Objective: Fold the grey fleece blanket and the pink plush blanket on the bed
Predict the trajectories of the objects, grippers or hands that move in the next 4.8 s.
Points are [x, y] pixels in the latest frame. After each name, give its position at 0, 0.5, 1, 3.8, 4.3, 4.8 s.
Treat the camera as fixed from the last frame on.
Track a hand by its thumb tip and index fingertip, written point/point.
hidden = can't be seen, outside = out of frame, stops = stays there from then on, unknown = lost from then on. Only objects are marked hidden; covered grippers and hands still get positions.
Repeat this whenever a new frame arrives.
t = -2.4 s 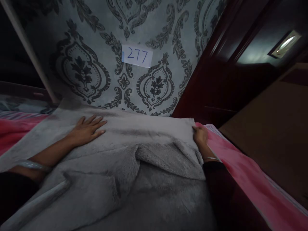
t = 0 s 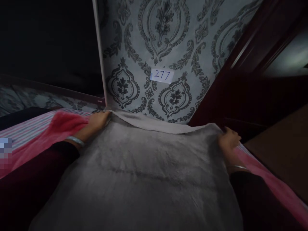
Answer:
grey fleece blanket: [152, 172] [146, 172] [145, 176] [138, 201] [135, 172] [138, 176]
left hand: [106, 118]/[109, 113] [117, 127]/[118, 121] [113, 128]/[110, 122] [52, 162]/[59, 158] unknown
right hand: [222, 133]/[222, 128] [183, 141]/[182, 135] [189, 151]/[188, 144] [279, 225]/[270, 223] [243, 169]/[240, 171] [215, 157]/[215, 150]

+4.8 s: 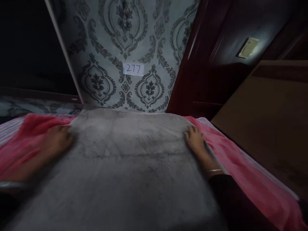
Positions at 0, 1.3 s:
grey fleece blanket: [125, 164] [132, 160]
right hand: [185, 133]/[186, 129] [190, 121]/[190, 118]

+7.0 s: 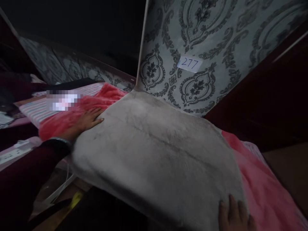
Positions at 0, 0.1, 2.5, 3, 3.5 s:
grey fleece blanket: [161, 151] [157, 150] [147, 142] [150, 153] [149, 159]
right hand: [219, 207]/[223, 190] [221, 203]/[229, 191] [255, 209]/[248, 212] [255, 200]/[247, 200] [262, 220]/[251, 220]

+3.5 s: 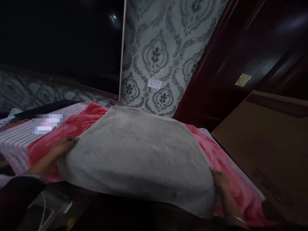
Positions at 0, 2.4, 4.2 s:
grey fleece blanket: [142, 153] [148, 150] hidden
left hand: [77, 136]/[76, 142] [111, 112]/[109, 113] unknown
right hand: [213, 167]/[210, 171] [194, 132]/[195, 137] unknown

